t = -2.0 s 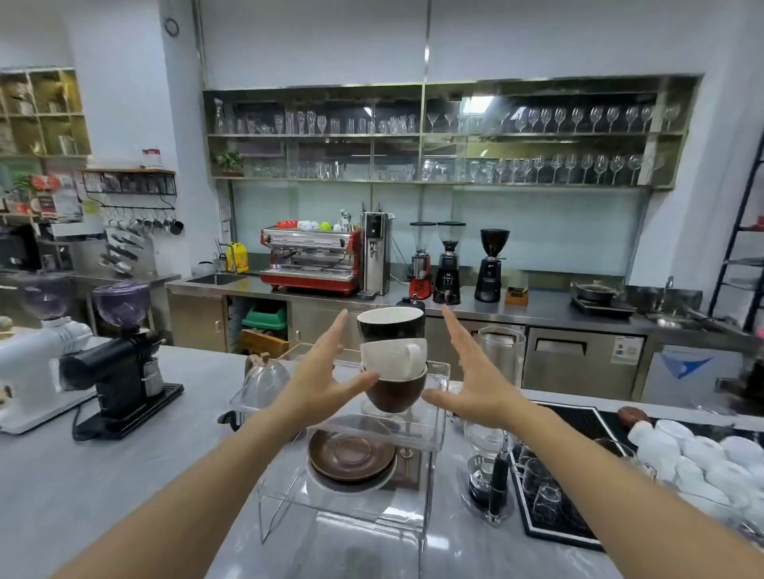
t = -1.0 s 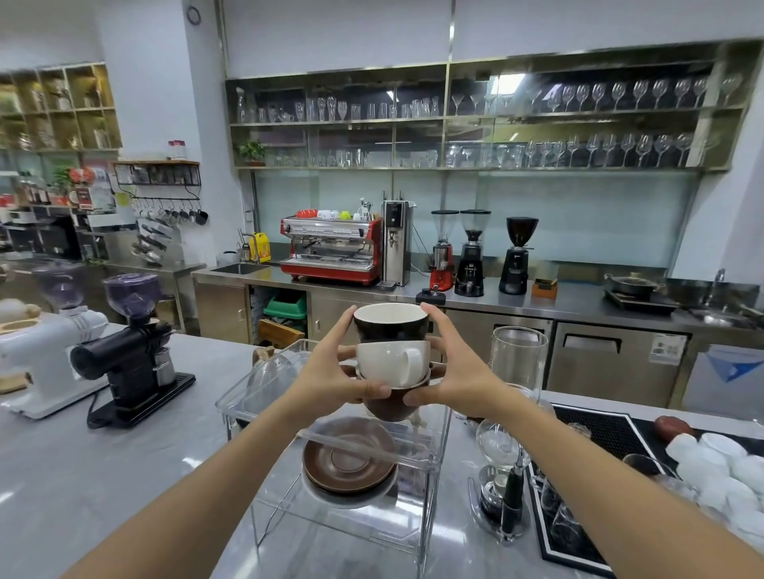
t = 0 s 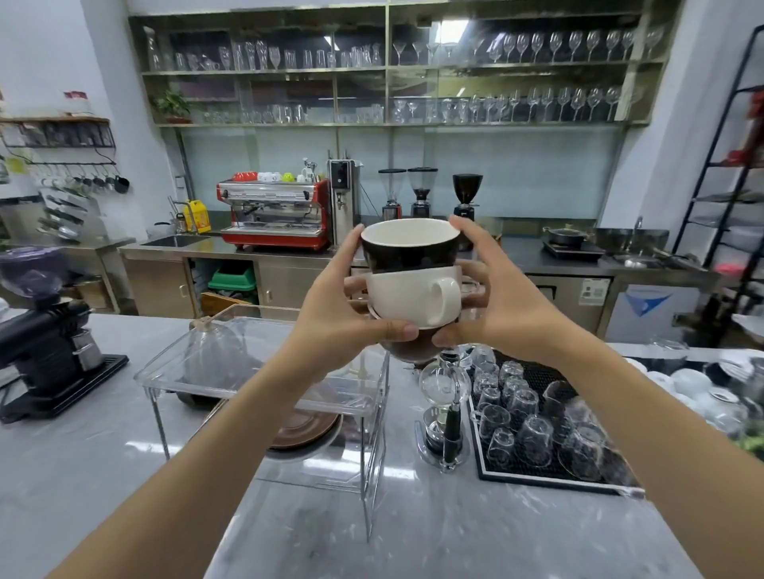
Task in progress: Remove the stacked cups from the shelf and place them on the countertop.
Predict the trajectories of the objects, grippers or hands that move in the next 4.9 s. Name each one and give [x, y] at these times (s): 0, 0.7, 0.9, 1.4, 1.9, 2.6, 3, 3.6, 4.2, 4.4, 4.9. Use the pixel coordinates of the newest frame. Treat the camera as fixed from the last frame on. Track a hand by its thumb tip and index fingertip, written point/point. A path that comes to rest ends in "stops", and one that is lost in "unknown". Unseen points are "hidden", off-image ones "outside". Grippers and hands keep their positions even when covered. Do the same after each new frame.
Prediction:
black cup with white interior: [411, 246] [486, 389] [480, 416] [465, 442] [459, 458] [452, 471] [451, 480] stops
white cup: [414, 297] [490, 442] [484, 471] [467, 492] [461, 513] [454, 528] [452, 540] [452, 541] [450, 534] stops
brown cup with white interior: [414, 345] [490, 485] [482, 506] [463, 521] [457, 539] [451, 554] hidden hidden [446, 560] stops
left hand: [416, 336]/[365, 223] [502, 489]/[444, 365] [495, 516]/[443, 395] [473, 528]/[434, 422] [465, 539]/[425, 436] [458, 558]/[421, 450] [460, 562]/[421, 457] [464, 554]/[416, 459] [458, 542]/[406, 463] [433, 547]/[400, 489] outside/[322, 538]
right hand: [436, 342]/[444, 222] [507, 493]/[515, 368] [495, 516]/[505, 396] [472, 525]/[484, 427] [471, 534]/[479, 448] [466, 548]/[473, 462] [463, 561]/[473, 473] [475, 533]/[479, 463] [498, 521]/[504, 461] [515, 513]/[505, 474] [414, 564]/[402, 528]

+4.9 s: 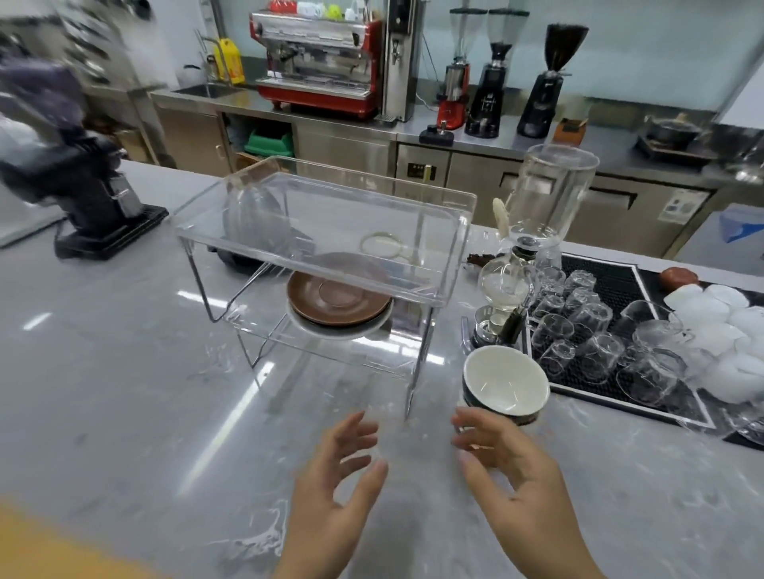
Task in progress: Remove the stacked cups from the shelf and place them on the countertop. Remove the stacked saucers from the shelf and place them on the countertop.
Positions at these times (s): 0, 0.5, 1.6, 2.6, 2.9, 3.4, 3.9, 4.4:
brown saucer: [339, 290] [339, 290] [334, 288] [305, 333] [277, 379] [332, 470] [433, 540] [470, 551]
white saucer: [339, 334] [339, 334] [332, 336] [301, 396] [273, 452] [318, 557] outside outside
left hand: [383, 465]/[364, 417] [270, 415]/[251, 366] [319, 279]/[295, 246] [281, 344]/[239, 296] [253, 399]/[222, 352] [300, 509]/[280, 447] [404, 577]/[392, 518] [443, 574]/[439, 540]
right hand: [461, 460]/[455, 428] [339, 422]/[336, 379] [347, 274]/[370, 261] [332, 338]/[352, 298] [307, 385]/[327, 340] [362, 491]/[384, 438] [470, 568]/[486, 519] outside/[524, 530]

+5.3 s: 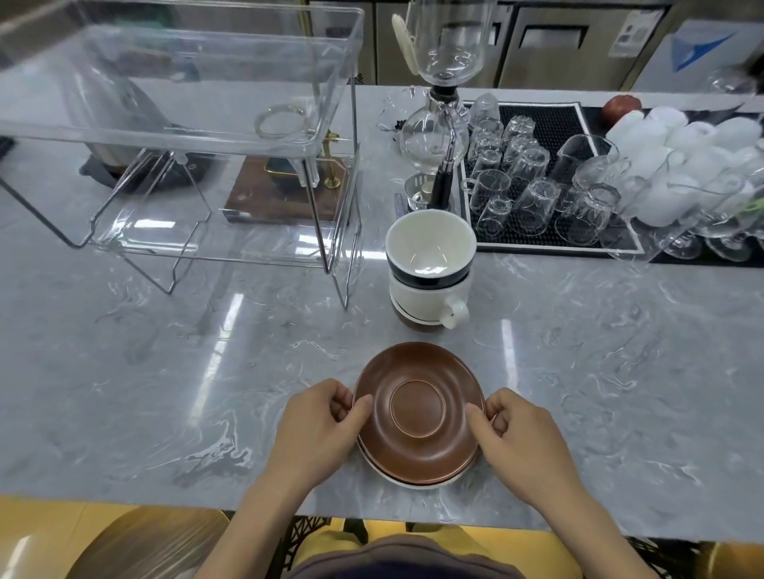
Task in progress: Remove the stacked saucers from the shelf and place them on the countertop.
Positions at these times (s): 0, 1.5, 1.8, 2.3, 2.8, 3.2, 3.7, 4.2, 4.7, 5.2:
brown saucer: [418, 409] [545, 418] [577, 427] [578, 431] [579, 431] [580, 432] [593, 334] [573, 295] [555, 301] [557, 300]
left hand: [368, 397]/[354, 414] [482, 398]/[457, 426] [512, 409]/[489, 435] [512, 413]/[494, 437] [514, 412]/[496, 438] [512, 415]/[493, 444] [533, 320]/[515, 351] [519, 285]/[513, 307] [503, 291]/[488, 311] [508, 288]/[490, 312]
right hand: [468, 405]/[486, 430] [587, 411]/[616, 438] [609, 418]/[638, 443] [608, 422]/[641, 444] [612, 419]/[654, 448] [609, 421]/[654, 452] [626, 327]/[658, 354] [602, 291]/[631, 310] [587, 297]/[614, 315] [584, 297]/[618, 315]

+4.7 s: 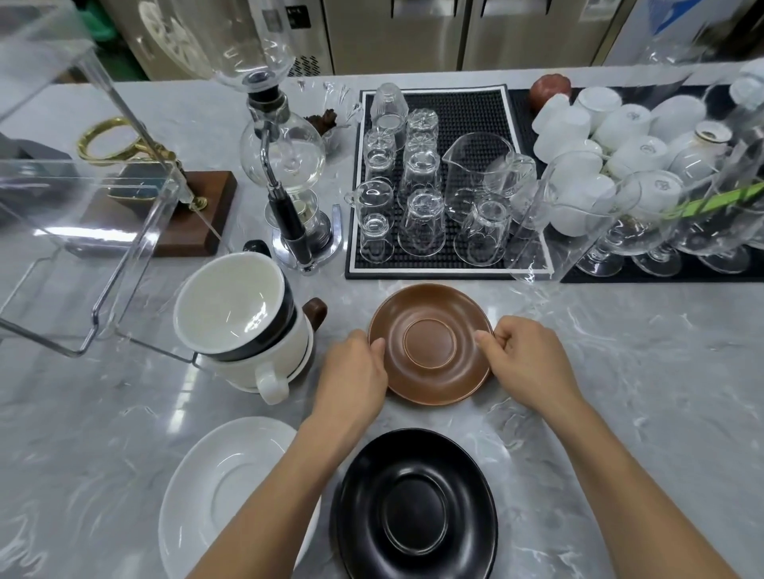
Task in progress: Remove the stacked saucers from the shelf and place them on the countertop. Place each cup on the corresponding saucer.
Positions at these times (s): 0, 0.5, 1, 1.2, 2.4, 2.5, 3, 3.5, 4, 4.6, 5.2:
black cup with white interior: [234, 307] [234, 307] [234, 307] [234, 307] [243, 305] [241, 305] [237, 299] [290, 349] [405, 459] [431, 501] [426, 495]
left hand: [376, 331]/[363, 353] [378, 329]/[363, 356] [389, 388]/[376, 385] [377, 441]/[370, 407] [239, 362]/[187, 297] [238, 360]/[185, 297] [229, 357]/[177, 289] [281, 449]/[209, 345] [325, 506]/[334, 459] [369, 525]/[375, 488] [362, 528]/[376, 485]
right hand: [479, 331]/[504, 355] [473, 333]/[504, 358] [458, 352]/[475, 376] [428, 364]/[439, 378] [257, 346]/[266, 256] [258, 346]/[265, 258] [255, 345]/[248, 247] [307, 435]/[290, 331] [422, 554]/[438, 450] outside/[455, 504] outside/[453, 478]

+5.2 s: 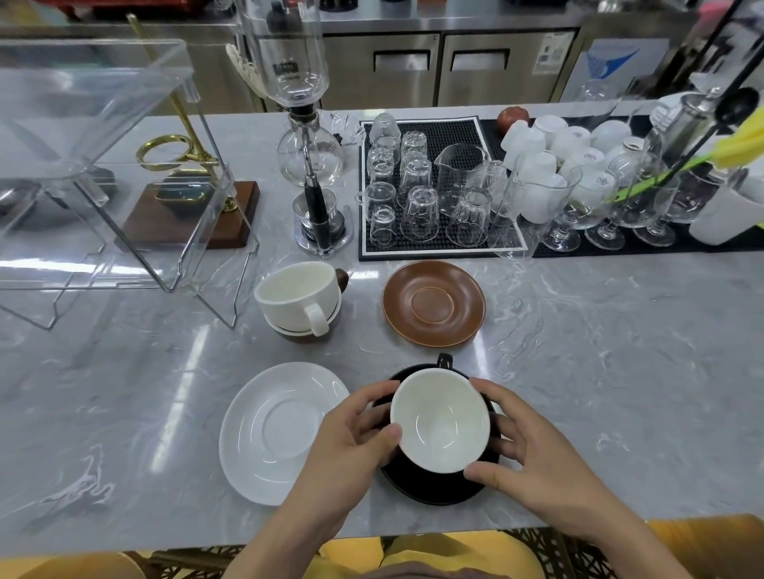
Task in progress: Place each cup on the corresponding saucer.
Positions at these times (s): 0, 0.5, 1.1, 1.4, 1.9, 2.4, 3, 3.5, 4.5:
white cup: [298, 297] [298, 297] [298, 297] [298, 297] [291, 286] [295, 285] [280, 277] [249, 324] [268, 413]
left hand: [395, 429]/[405, 391] [378, 427]/[371, 391] [303, 374]/[280, 340] [293, 356]/[260, 324] [298, 322]/[260, 287] [303, 318]/[268, 284] [291, 320]/[252, 276] [268, 375]/[214, 323] [280, 485]/[234, 412]
right hand: [465, 478]/[464, 385] [462, 435]/[468, 350] [386, 359]/[377, 293] [364, 338]/[356, 279] [330, 307]/[321, 252] [327, 311]/[317, 249] [316, 300]/[312, 241] [293, 348]/[276, 275] [313, 389]/[281, 360]

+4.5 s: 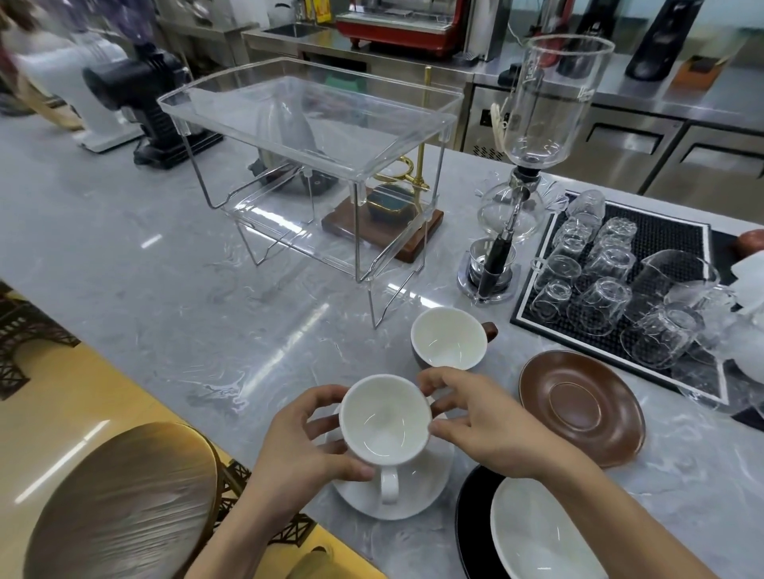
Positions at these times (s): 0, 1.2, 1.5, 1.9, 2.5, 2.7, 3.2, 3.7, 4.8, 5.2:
brown cup with white interior: [449, 340] [449, 340] [449, 340] [449, 340] [458, 324] [459, 325] [458, 325] [472, 310] [618, 365] [629, 379]
left hand: [368, 492]/[359, 403] [376, 435]/[359, 377] [398, 394]/[384, 345] [425, 360]/[410, 315] [454, 372]/[435, 305] [454, 382]/[436, 303] [455, 379]/[442, 305] [465, 371]/[451, 288] [584, 424]/[579, 331] [588, 438]/[589, 348]
right hand: [428, 422]/[412, 381] [444, 417]/[435, 371] [475, 393]/[474, 335] [488, 370]/[494, 311] [470, 362]/[481, 302] [467, 367]/[475, 302] [461, 378]/[462, 311] [470, 373]/[478, 298] [597, 433]/[608, 345] [604, 443]/[613, 360]

